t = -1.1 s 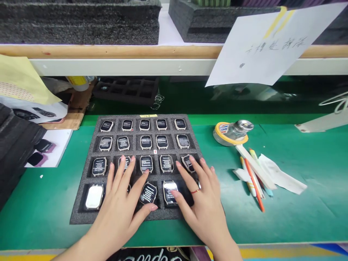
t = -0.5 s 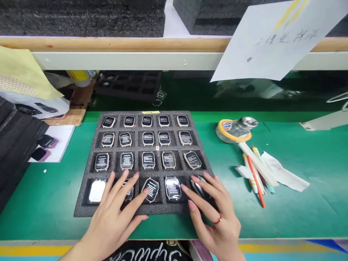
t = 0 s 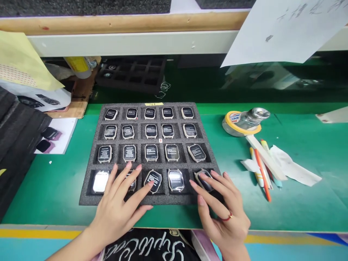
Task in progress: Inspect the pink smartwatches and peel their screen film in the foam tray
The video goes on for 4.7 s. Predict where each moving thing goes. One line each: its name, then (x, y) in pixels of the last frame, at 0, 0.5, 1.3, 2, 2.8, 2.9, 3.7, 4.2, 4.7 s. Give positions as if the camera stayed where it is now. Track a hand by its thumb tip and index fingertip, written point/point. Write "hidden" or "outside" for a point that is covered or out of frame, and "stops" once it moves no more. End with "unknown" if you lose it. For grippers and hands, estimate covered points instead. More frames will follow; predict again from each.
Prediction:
silver-cased square smartwatch: (204, 181) (206, 180) (203, 168) (198, 175) stops
left hand: (146, 200)/(152, 183) (146, 198)/(151, 188) (133, 185)/(137, 175) (106, 187)/(106, 176) (101, 189)/(103, 175) (101, 189)/(102, 174) (104, 187)/(91, 167) (106, 193)/(98, 169) (111, 188)/(104, 163)
right hand: (201, 193)/(192, 185) (205, 184)/(212, 174) (201, 174)/(206, 161) (150, 190)/(146, 172) (136, 193)/(131, 173) (136, 193)/(134, 171) (147, 198)/(141, 190) (151, 201)/(144, 196) (140, 181)/(139, 158)

